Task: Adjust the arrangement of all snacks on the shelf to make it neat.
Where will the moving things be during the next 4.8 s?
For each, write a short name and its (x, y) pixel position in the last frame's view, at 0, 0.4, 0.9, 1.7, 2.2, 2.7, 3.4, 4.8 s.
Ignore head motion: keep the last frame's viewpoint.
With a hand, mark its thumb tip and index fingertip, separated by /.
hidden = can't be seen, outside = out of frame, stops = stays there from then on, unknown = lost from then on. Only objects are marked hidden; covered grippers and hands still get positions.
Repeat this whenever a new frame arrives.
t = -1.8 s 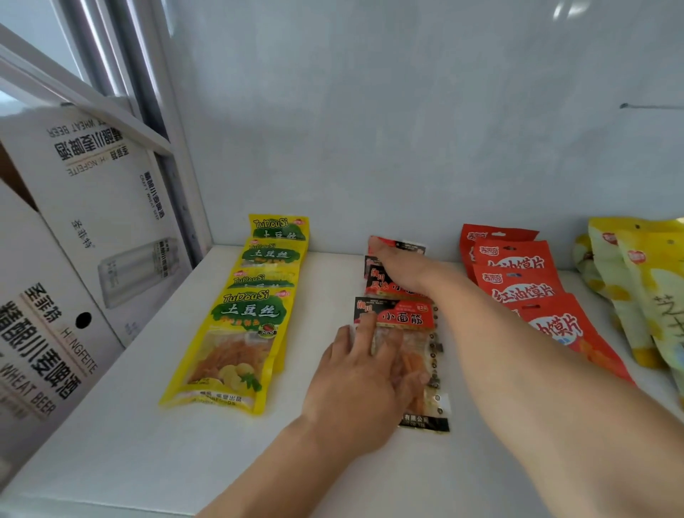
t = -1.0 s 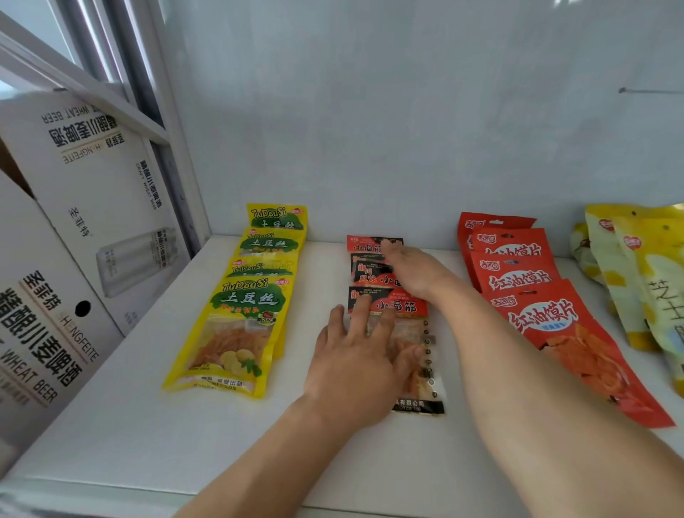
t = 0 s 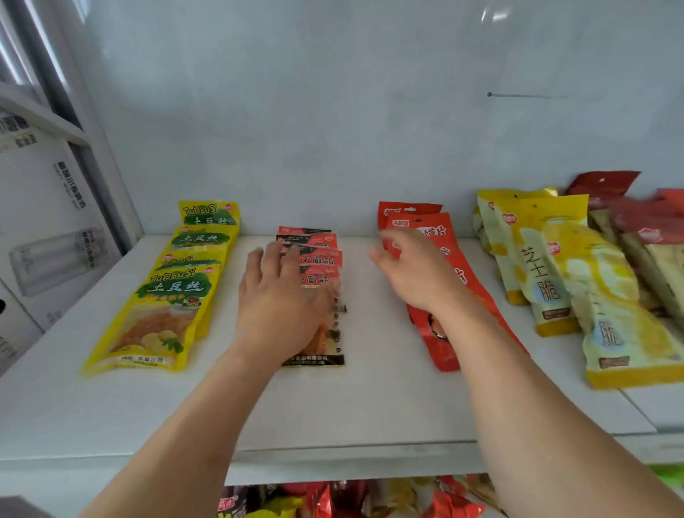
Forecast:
stack of red chili snack packets: (444, 280) (439, 289) (434, 287) (423, 297) (428, 290) (424, 292) (434, 284) (436, 289)
left hand: (340, 277)/(294, 244) (433, 268)/(388, 266) (427, 272)/(423, 268) (407, 230)/(398, 235) (470, 315)/(437, 285) (453, 321)/(428, 290) (465, 316)/(436, 279) (547, 287)/(531, 284)
right hand: (372, 247)/(380, 235) (457, 287)/(466, 276) (459, 259)/(477, 255) (427, 229)/(431, 235) (405, 227)/(412, 221) (397, 243)/(407, 232) (455, 244)/(452, 252) (587, 269)/(585, 267)

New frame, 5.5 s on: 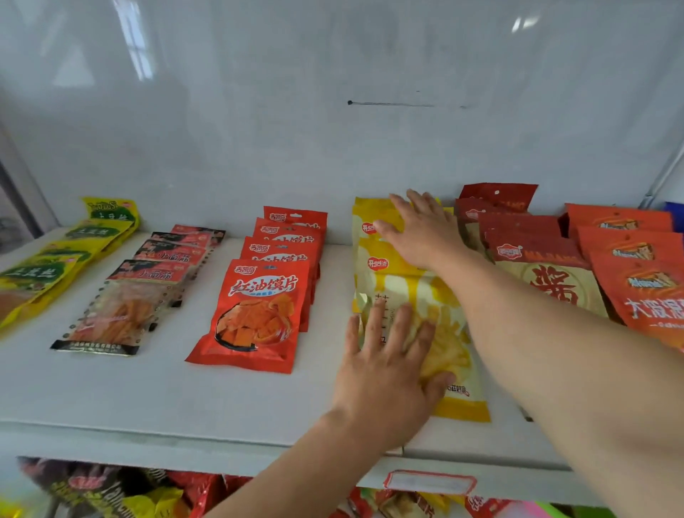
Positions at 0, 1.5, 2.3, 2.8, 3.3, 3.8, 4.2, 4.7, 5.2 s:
stack of beige-and-maroon sesame chip bags: (534, 267) (534, 267) (530, 309) (525, 312) (541, 301) (528, 289) (531, 287) (535, 295) (535, 295)
stack of orange wavy chip bags: (636, 278) (636, 278) (636, 278) (636, 278) (636, 278) (636, 278) (636, 278) (666, 325) (645, 322)
left hand: (448, 368)/(427, 318) (491, 326)/(438, 268) (531, 237)/(508, 248) (511, 216)/(499, 226) (616, 371)/(564, 338) (589, 354)/(546, 324) (591, 346)/(547, 315) outside/(626, 279) outside/(623, 305)
right hand: (377, 220)/(394, 192) (555, 269)/(569, 248) (566, 226)/(571, 239) (558, 221)/(548, 231) (520, 216)/(524, 198) (495, 220)/(495, 203) (503, 213)/(505, 196) outside outside

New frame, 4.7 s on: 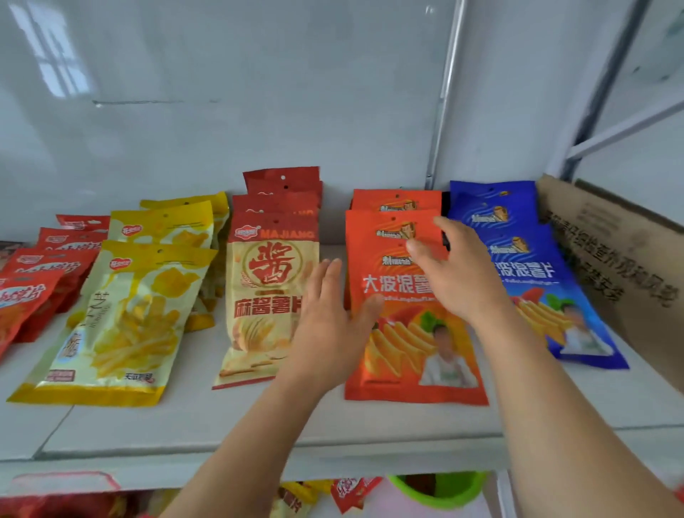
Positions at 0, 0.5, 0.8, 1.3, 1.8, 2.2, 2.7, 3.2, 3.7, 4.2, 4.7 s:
stack of orange wavy chip bags: (406, 299) (406, 297) (407, 299) (411, 293) (407, 285) (403, 280) (403, 276) (402, 290) stops
stack of blue wavy chip bags: (522, 276) (522, 276) (522, 276) (522, 276) (522, 276) (522, 276) (522, 276) (522, 276) (515, 282) (509, 279) (505, 276)
left hand: (378, 293)/(336, 258) (398, 284)/(375, 284) (396, 248)/(358, 255) (396, 256)/(343, 232) (455, 351)/(426, 320) (452, 334)/(432, 295) (450, 331)/(431, 288) (508, 302)/(469, 259) (512, 269)/(457, 265) (501, 251)/(456, 254) (492, 250)/(461, 255)
right hand: (407, 240)/(430, 218) (413, 283)/(434, 263) (423, 251)/(451, 242) (404, 224)/(429, 216) (378, 205)/(386, 192) (369, 214)/(373, 202) (378, 204)/(384, 185) (537, 263)/(553, 240) (543, 285)/(556, 269) (532, 266)/(550, 254) (523, 243)/(529, 248)

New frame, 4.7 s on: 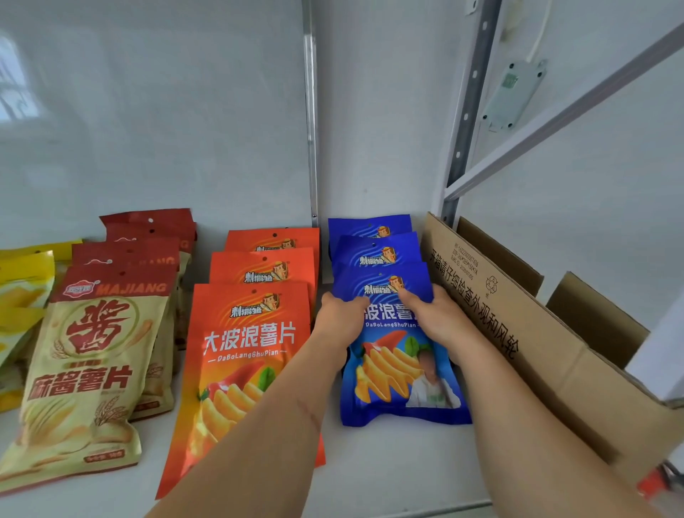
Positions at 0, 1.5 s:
left hand: (367, 296)/(344, 299) (434, 375)/(405, 324)
right hand: (398, 287)/(410, 290) (357, 259)/(372, 236)

